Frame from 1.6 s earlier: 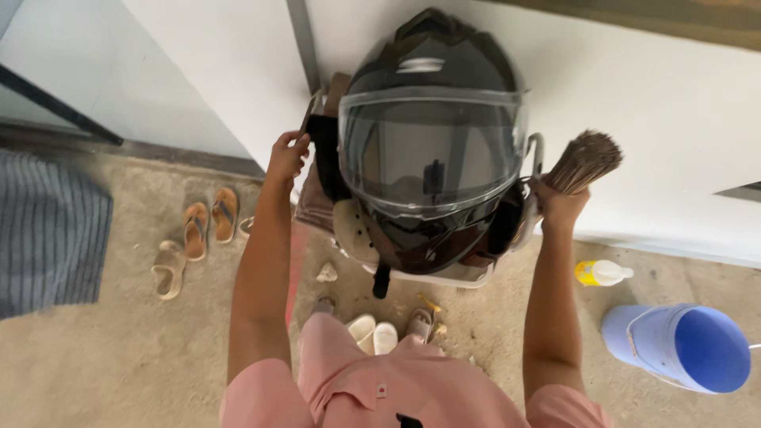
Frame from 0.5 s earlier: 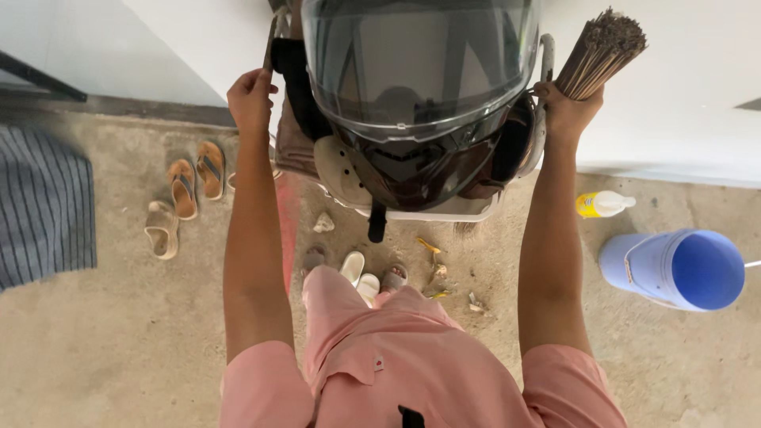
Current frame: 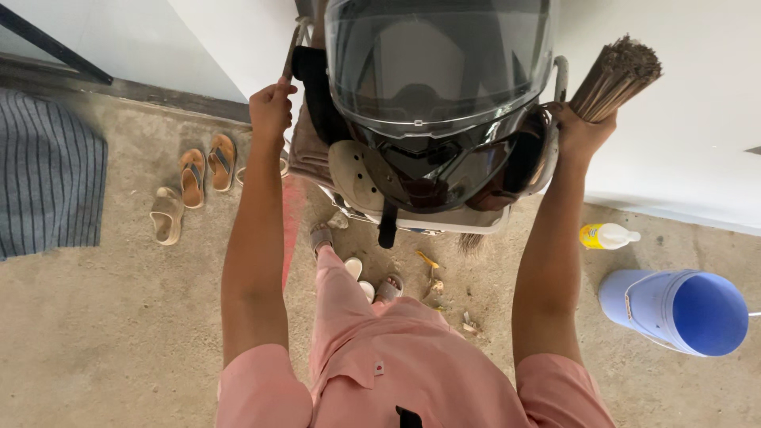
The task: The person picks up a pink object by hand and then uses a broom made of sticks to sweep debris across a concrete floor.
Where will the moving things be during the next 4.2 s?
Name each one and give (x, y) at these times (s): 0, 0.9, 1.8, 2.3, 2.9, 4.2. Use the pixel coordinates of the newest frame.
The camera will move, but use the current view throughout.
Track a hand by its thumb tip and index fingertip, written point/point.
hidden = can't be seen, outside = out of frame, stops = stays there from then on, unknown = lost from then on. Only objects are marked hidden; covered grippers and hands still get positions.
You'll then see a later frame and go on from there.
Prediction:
stick broom: (606, 89) (660, 88) (647, 86) (651, 93) (644, 98) (451, 316)
white wire shoe rack: (410, 160) (436, 158) (434, 159) (423, 168) (425, 167) (394, 152)
left hand: (283, 74)/(297, 90) (323, 65)/(334, 80) (318, 70)/(328, 83) (316, 64)/(328, 79) (321, 67)/(310, 71) (423, 319)/(427, 314)
right hand: (560, 103)/(586, 95) (613, 107)/(636, 97) (599, 102)/(624, 95) (597, 110)/(622, 103) (594, 111)/(619, 103) (422, 327)/(438, 309)

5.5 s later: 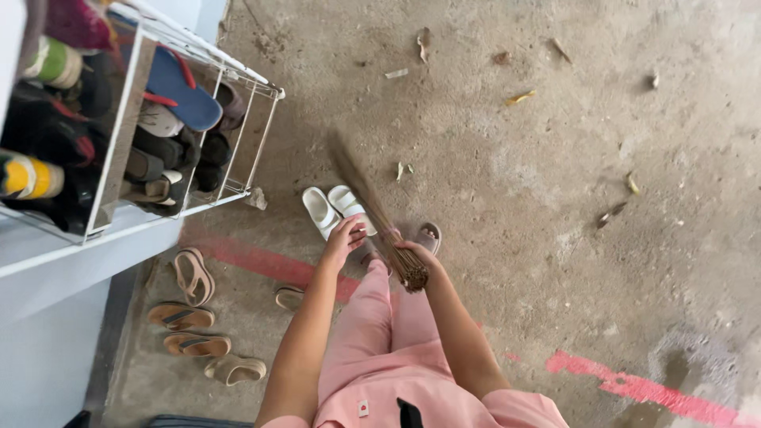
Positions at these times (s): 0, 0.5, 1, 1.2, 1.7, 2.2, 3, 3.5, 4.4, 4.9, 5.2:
stick broom: (378, 216) (540, 173) (354, 157) (349, 118) (468, 26) (278, 20) outside (414, 40) (521, 78) (683, 30) (667, 126)
left hand: (355, 219)/(360, 216) (380, 230)/(382, 227) (340, 203)/(344, 196) (337, 173)/(340, 171) (316, 93)/(318, 88) (263, 103)/(264, 100) (270, 103)/(271, 101) (316, 88)/(320, 85) (458, 75)/(462, 75) (519, 80)/(523, 79) (563, 73)/(564, 77)
right hand: (397, 238)/(388, 248) (501, 212)/(500, 219) (371, 201)/(369, 200) (373, 156)/(374, 164) (428, 72)/(439, 81) (287, 55)/(290, 73) outside/(295, 24) (388, 105)/(397, 115) (540, 124)/(517, 129) (636, 79)/(623, 86) (643, 159)/(618, 161)

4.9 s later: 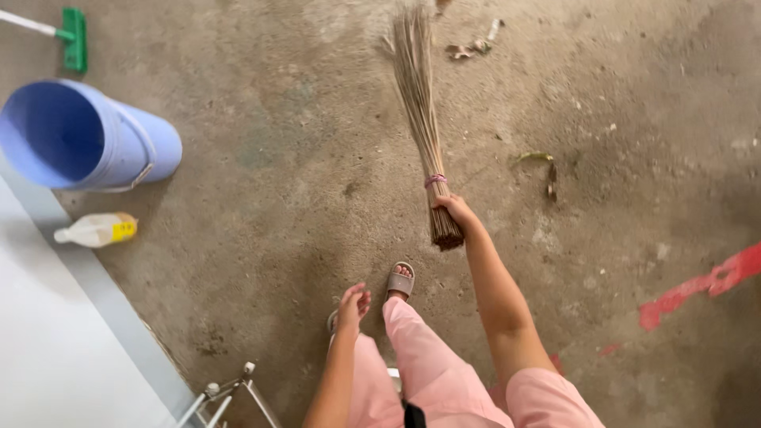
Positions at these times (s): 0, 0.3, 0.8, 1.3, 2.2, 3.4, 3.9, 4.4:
stick broom: (428, 137) (490, 217) (457, 128) (593, 190) (649, 144) outside outside outside
left hand: (361, 289)/(364, 279) (384, 252)/(388, 246) (398, 197)/(403, 193) (418, 148)/(421, 147) (503, 133)/(501, 132) (473, 31)/(467, 33) (489, 5)/(490, 14) (476, 52)/(478, 56)
right hand: (435, 202)/(435, 201) (495, 276)/(485, 274) (451, 161)/(442, 168) (553, 202)/(543, 207) (622, 177)/(614, 181) outside outside outside

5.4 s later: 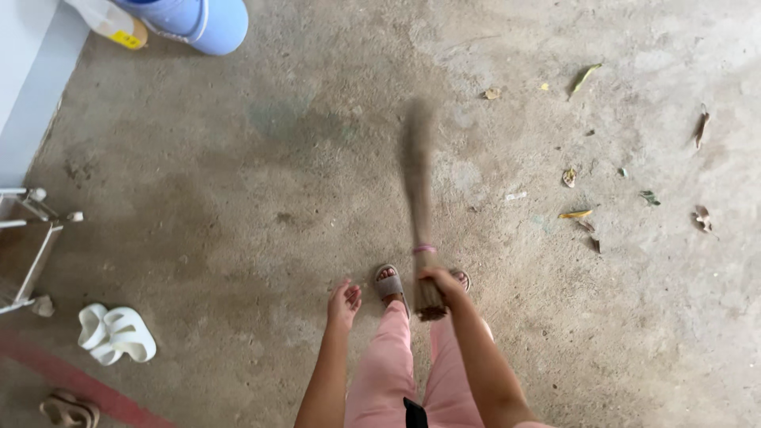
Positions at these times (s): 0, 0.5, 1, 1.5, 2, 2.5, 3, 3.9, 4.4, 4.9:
stick broom: (421, 214) (569, 157) (575, 270) (751, 210) (638, 356) (706, 215) (753, 295) outside outside outside
left hand: (345, 280)/(348, 275) (356, 282)/(357, 278) (488, 228)/(487, 224) (541, 230)/(539, 230) (606, 197)/(603, 198) (615, 181)/(610, 183) (647, 150)/(641, 151) outside outside outside
right hand: (418, 271)/(417, 273) (553, 179)/(553, 196) (612, 298)/(582, 297) (722, 256)/(688, 255) (615, 375)/(600, 369) (677, 210)/(659, 208) (702, 288)/(693, 292) outside outside outside

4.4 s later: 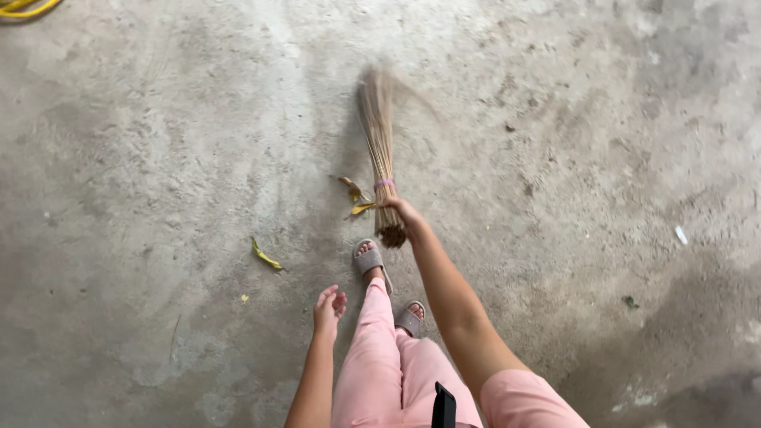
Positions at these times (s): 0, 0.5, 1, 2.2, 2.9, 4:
stick broom: (382, 160) (386, 252) (385, 84) (325, 61) (279, 348) (229, 222)
yellow leaf: (361, 208) (361, 208) (413, 2) outside stops
left hand: (335, 292)/(338, 282) (325, 292)/(327, 283) (390, 277)/(389, 274) (320, 250)/(318, 242) (305, 352)/(304, 344) (283, 378)/(282, 368)
right hand: (382, 203)/(378, 207) (432, 262)/(434, 279) (416, 123)/(424, 128) (352, 133)/(362, 139) (318, 336)/(323, 329) (266, 238)/(285, 242)

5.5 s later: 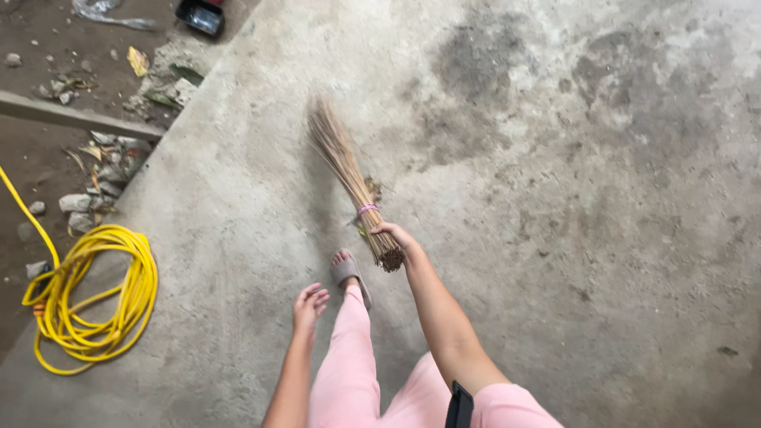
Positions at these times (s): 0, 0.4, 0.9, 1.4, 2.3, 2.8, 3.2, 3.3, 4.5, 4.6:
stick broom: (357, 188) (407, 248) (270, 150) (286, 195) (221, 75) (172, 116) (97, 55) (139, 68) (379, 284) (395, 332)
long green leaf: (360, 228) (360, 228) (315, 135) (303, 67) (303, 67) hidden hidden hidden hidden hidden
left hand: (318, 286)/(320, 277) (285, 258)/(290, 251) (267, 278)/(273, 269) (224, 291)/(228, 282) (157, 145)/(165, 139) (82, 114)/(95, 110) (81, 81)/(99, 89) (94, 78)/(112, 86) (310, 174)/(322, 177) (316, 183)/(325, 187)
right hand: (371, 228)/(365, 232) (379, 294)/(385, 288) (287, 205)/(283, 211) (272, 195)/(271, 200) (203, 100)/(202, 116) (101, 144)/(112, 152) (91, 135)/(106, 131) (115, 141)/(132, 134) (313, 282)/(323, 281) (348, 304)/(350, 311)

